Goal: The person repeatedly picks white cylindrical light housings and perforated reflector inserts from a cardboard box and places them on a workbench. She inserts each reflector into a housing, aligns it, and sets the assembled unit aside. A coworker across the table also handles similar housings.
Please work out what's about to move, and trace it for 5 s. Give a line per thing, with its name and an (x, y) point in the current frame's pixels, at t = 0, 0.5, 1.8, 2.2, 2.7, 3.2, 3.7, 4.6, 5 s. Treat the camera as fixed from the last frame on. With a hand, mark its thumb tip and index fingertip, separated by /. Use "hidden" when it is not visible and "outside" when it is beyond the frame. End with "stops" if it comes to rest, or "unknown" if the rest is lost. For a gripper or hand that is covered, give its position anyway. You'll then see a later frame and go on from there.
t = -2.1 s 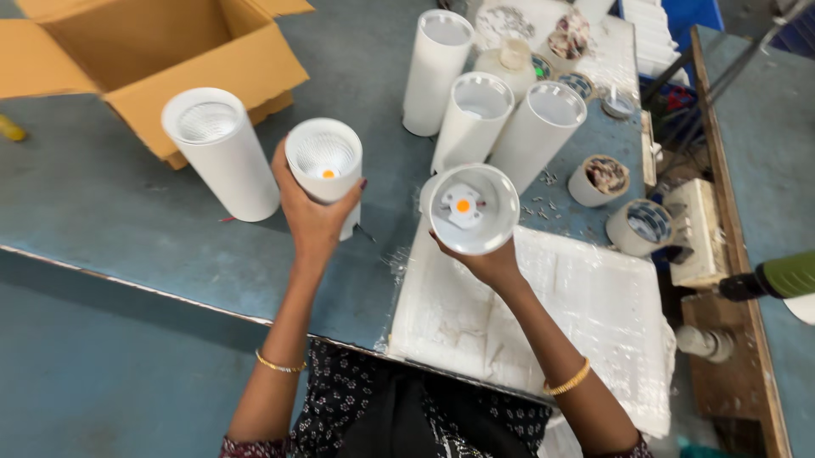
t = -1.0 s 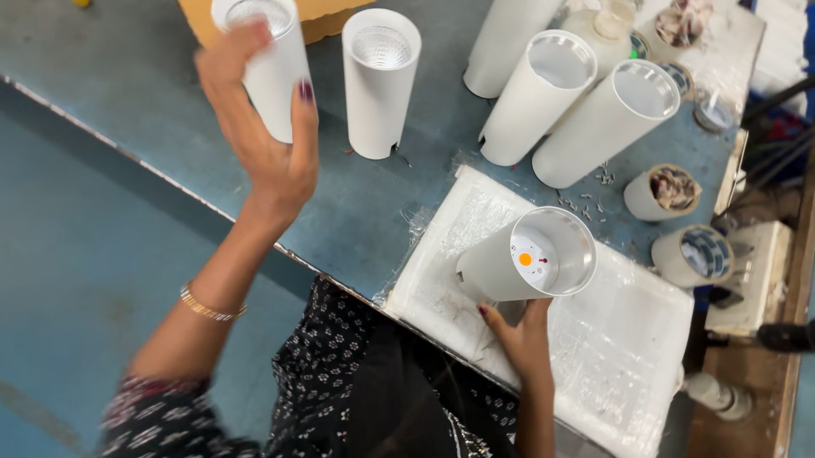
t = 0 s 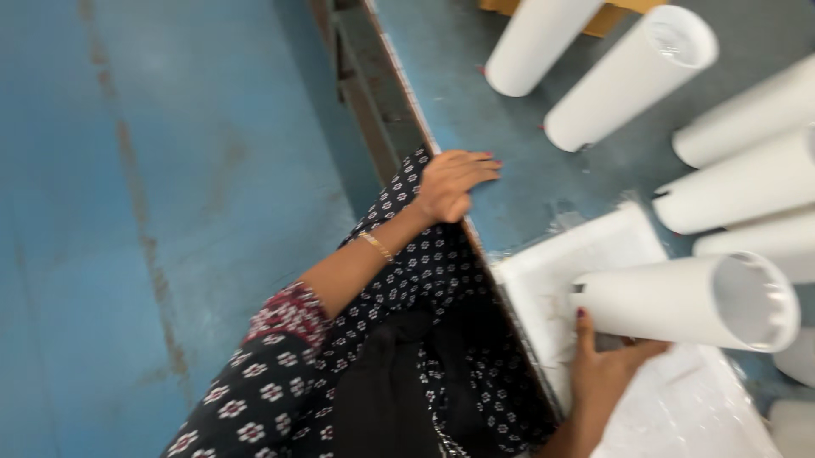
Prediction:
white cylindrical light housing: (681, 302) (681, 302) (681, 302) (681, 302) (681, 302) (681, 302) (681, 302) (681, 302) (692, 342)
silver faceted reflector cup: hidden hidden (560, 9) (560, 9) (560, 9) (555, 24) outside (673, 369) (676, 367)
left hand: (472, 194)/(492, 173) (490, 194)/(507, 171) (376, 256)/(390, 266) (296, 228)/(288, 238) (287, 114)/(270, 125) (343, 76)/(350, 88) (404, 8)/(415, 21) (569, 310)/(622, 309) (564, 352)/(662, 341)
right hand: (581, 314)/(675, 323) (596, 307)/(684, 336) (436, 310)/(457, 298) (424, 314)/(436, 308) (513, 265)/(513, 272) (536, 37)/(561, 18) (604, 1)/outside (603, 350)/(696, 356) (635, 364)/(695, 379)

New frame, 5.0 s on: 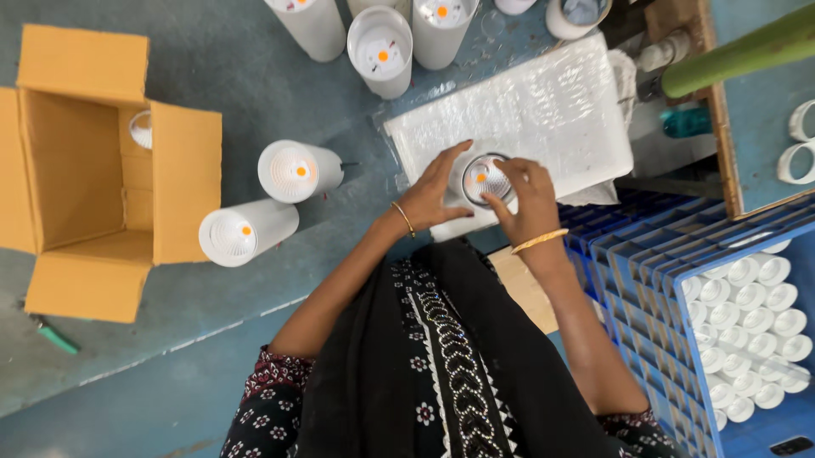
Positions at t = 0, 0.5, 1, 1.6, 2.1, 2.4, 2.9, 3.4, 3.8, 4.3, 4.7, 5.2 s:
white cylindrical light housing: (474, 178) (488, 178) (496, 173) (502, 168) (503, 167) (504, 161) (473, 172) stops
silver faceted reflector cup: (488, 179) (495, 178) (497, 175) (502, 170) (500, 171) (508, 162) (515, 146) (486, 174) stops
silver faceted reflector cup: (143, 129) (143, 129) (143, 129) (143, 129) (143, 129) (143, 129) (143, 129) (143, 129) (144, 134) (34, 164) (356, 173) (370, 36)
left hand: (470, 217)/(469, 143) (494, 213)/(499, 145) (498, 207)/(505, 139) (500, 203)/(508, 132) (501, 202)/(510, 132) (508, 195)/(512, 127) (293, 160)/(302, 137) (205, 125)/(140, 81) (179, 117)/(144, 88) (91, 147)/(55, 115) (394, 152)/(377, 95) (428, 90)/(351, 43)
right hand: (483, 196)/(496, 161) (491, 202)/(495, 172) (494, 192)/(509, 152) (505, 187)/(500, 168) (498, 188)/(508, 151) (508, 178)/(524, 165) (513, 155)/(530, 139) (470, 137)/(485, 119) (476, 175)/(461, 152) (662, 384)/(699, 383) (375, 199)/(359, 119) (393, 74)/outside

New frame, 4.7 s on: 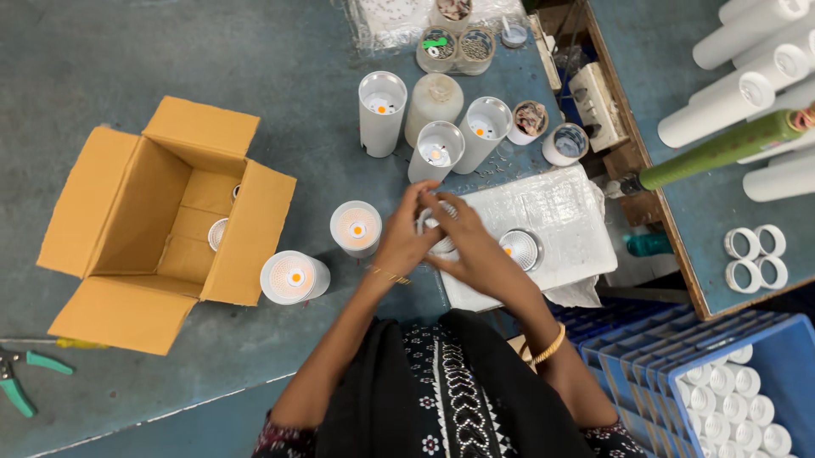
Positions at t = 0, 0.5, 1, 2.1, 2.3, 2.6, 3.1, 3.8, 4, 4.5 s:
white cylindrical light housing: (436, 153) (436, 153) (439, 158) (440, 159) (440, 158) (439, 164) (426, 250) (401, 275) (400, 276) (387, 279)
silver faceted reflector cup: (439, 226) (439, 147) (440, 151) (441, 151) (442, 151) (438, 157) (426, 246) (400, 275) (398, 277) (385, 279)
left hand: (444, 227)/(434, 185) (455, 193)/(397, 154) (455, 189)/(424, 148) (458, 188)/(426, 147) (458, 188)/(426, 147) (458, 193)/(423, 154) (442, 276)/(413, 232) (423, 295)/(389, 254) (420, 297)/(386, 257) (413, 297)/(377, 258)
right hand: (429, 261)/(427, 196) (435, 176)/(433, 125) (440, 172)/(446, 145) (452, 173)/(446, 145) (448, 175)/(446, 144) (445, 183)/(442, 148) (437, 270)/(420, 237) (411, 295)/(396, 260) (413, 297)/(392, 259) (402, 299)/(379, 268)

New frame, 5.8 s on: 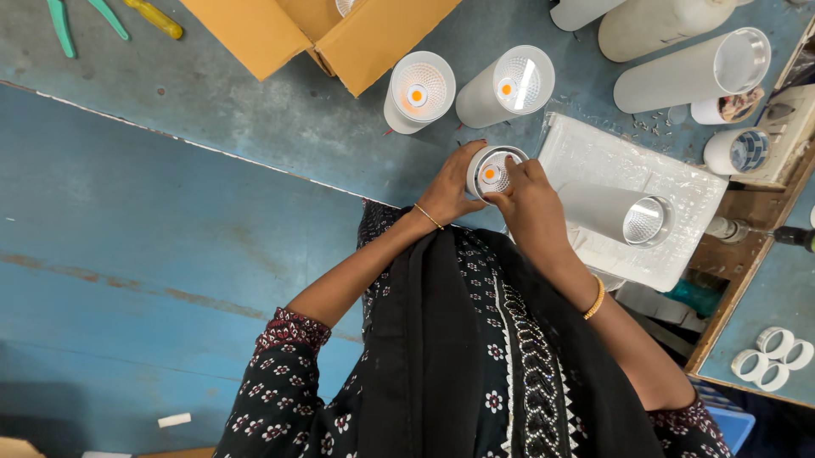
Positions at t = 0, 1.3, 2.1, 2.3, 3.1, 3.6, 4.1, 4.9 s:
white cylindrical light housing: (493, 176) (496, 176) (485, 159) (484, 165) (479, 149) stops
white cylindrical light housing: (691, 71) (691, 71) (691, 71) (681, 79) (555, 121) (564, 125) stops
silver faceted reflector cup: (498, 174) (497, 175) (493, 145) stops
silver faceted reflector cup: (346, 5) (346, 5) (346, 5) (346, 5) (346, 5) outside (523, 132) (565, 107)
left hand: (485, 206)/(483, 143) (489, 204)/(487, 144) (474, 187)/(472, 129) (466, 193)/(469, 134) outside (361, 2)/outside (524, 119)/(513, 94) (530, 181)/(514, 154)
right hand: (486, 198)/(506, 158) (495, 196)/(506, 153) (675, 71)/(800, 23) (663, 87)/(754, 46) (525, 158)/(573, 101) (584, 132)/(628, 91) (493, 164)/(525, 74) (536, 125)/(574, 68)

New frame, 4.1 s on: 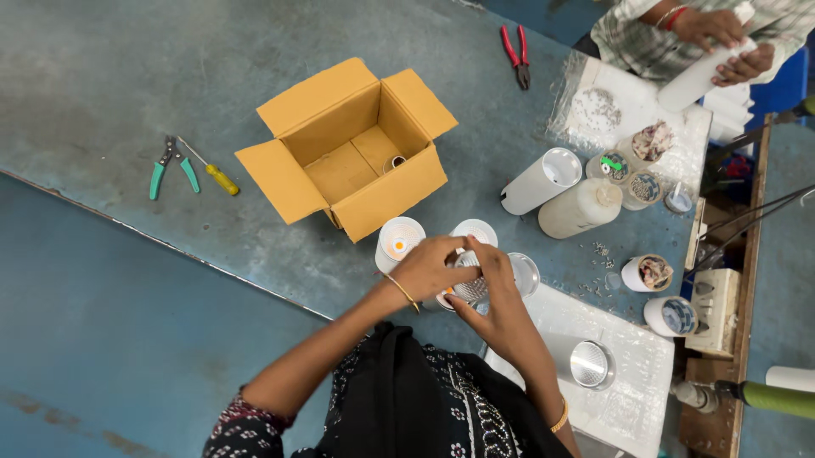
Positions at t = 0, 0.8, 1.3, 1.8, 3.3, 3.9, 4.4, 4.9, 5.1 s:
white cylindrical light housing: (520, 274) (520, 274) (520, 274) (520, 274) (502, 278) stops
silver faceted reflector cup: (470, 276) (513, 268) (512, 276) (504, 279) stops
left hand: (478, 272)/(471, 254) (495, 328)/(482, 304) (491, 334)/(480, 307) (491, 335)/(476, 307) (489, 276)/(488, 262) stops
right hand: (453, 301)/(471, 240) (496, 281)/(521, 243) (499, 287)/(511, 253) (500, 292)/(501, 279) (496, 296)/(501, 265) (489, 286)/(511, 279) (499, 297)/(501, 267) (497, 294)/(498, 266) (492, 293)/(499, 264)

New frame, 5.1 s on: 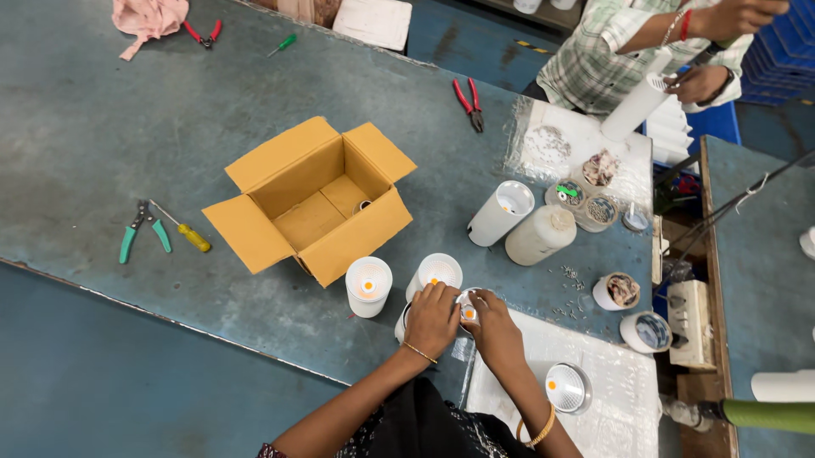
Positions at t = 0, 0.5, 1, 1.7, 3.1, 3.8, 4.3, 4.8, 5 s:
white cylindrical light housing: (500, 214) (500, 214) (500, 214) (500, 214) (500, 214) (502, 215) (546, 227) (560, 426) (507, 419)
left hand: (459, 307)/(457, 296) (458, 309)/(455, 296) (458, 312)/(456, 298) (460, 312)/(459, 300) (459, 314)/(458, 306) (443, 307)/(444, 294) (321, 226)/(307, 215) (327, 233)/(312, 223) (337, 239)/(330, 234)
right hand: (466, 325)/(470, 295) (470, 331)/(472, 298) (465, 334)/(478, 301) (471, 329)/(470, 315) (469, 338)/(479, 310) (494, 233)/(516, 215) (563, 263)/(586, 267) outside outside

